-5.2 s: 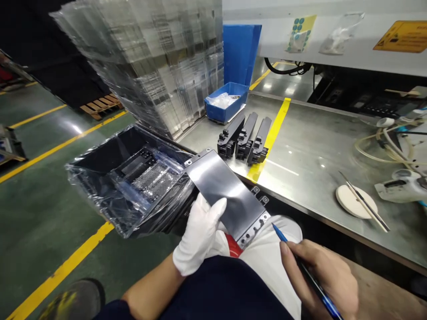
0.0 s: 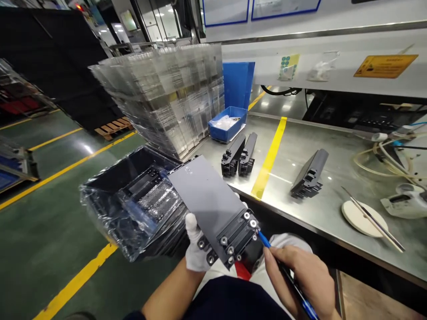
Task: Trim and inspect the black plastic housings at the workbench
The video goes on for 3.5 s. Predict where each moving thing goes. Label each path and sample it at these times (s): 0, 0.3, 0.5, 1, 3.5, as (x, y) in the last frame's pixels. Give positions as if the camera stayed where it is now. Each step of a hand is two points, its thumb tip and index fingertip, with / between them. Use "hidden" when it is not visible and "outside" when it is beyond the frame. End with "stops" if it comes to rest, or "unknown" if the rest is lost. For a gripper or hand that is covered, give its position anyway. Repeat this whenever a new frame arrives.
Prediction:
blue pen-style trimming tool: (287, 274) (290, 280) (291, 283) (284, 294) (294, 283)
stack of black plastic housings: hidden (215, 209) (216, 210) (218, 206) (223, 205)
right hand: (267, 247)/(267, 256) (273, 261)/(270, 267) (274, 263)/(273, 273) (270, 276)/(269, 293) (271, 263)/(274, 273)

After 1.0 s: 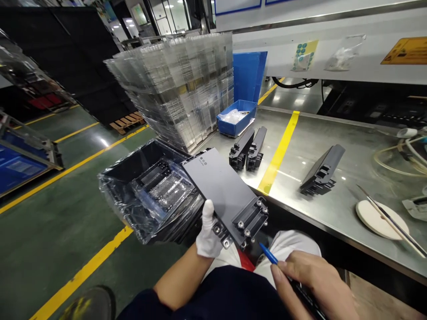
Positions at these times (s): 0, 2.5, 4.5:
blue pen-style trimming tool: (291, 283) (303, 273) (330, 248)
right hand: (277, 265)/(276, 280) (279, 253)/(281, 262) (286, 208)/(286, 214)

